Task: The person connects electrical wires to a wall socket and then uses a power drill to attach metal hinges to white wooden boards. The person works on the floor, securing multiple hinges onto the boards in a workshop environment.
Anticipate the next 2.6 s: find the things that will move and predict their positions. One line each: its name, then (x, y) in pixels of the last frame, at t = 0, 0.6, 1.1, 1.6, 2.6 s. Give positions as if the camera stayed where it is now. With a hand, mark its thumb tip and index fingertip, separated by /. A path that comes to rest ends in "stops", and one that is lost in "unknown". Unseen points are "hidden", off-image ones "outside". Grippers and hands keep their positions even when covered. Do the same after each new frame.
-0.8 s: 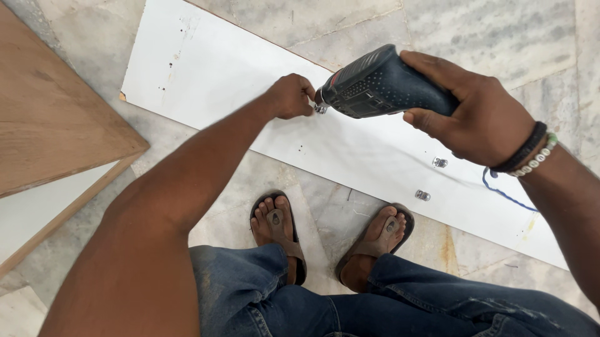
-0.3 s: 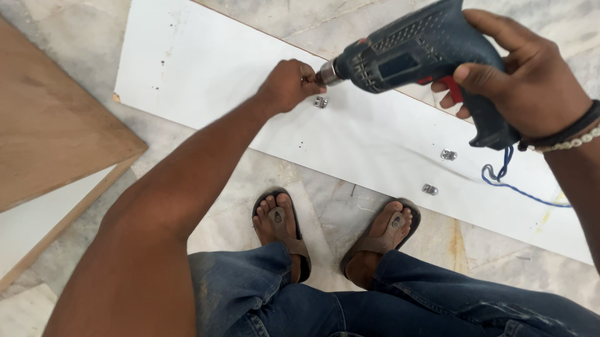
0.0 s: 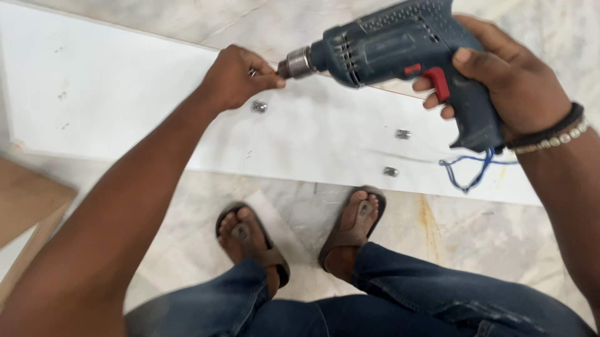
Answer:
dark blue corded power drill: (403, 49) (551, 214) (453, 259) (476, 253) (483, 260)
handful of metal screws: (253, 72) (253, 84) (253, 93) (467, 104) (389, 109)
left hand: (283, 88)/(270, 85) (392, 101)/(387, 110) (265, 68)/(268, 87) (475, 72)/(481, 90) (406, 80)/(401, 106)
right hand: (454, 59)/(443, 21) (543, 269)/(519, 251) (425, 296)/(413, 281) (417, 232)/(427, 228) (414, 134)/(421, 127)

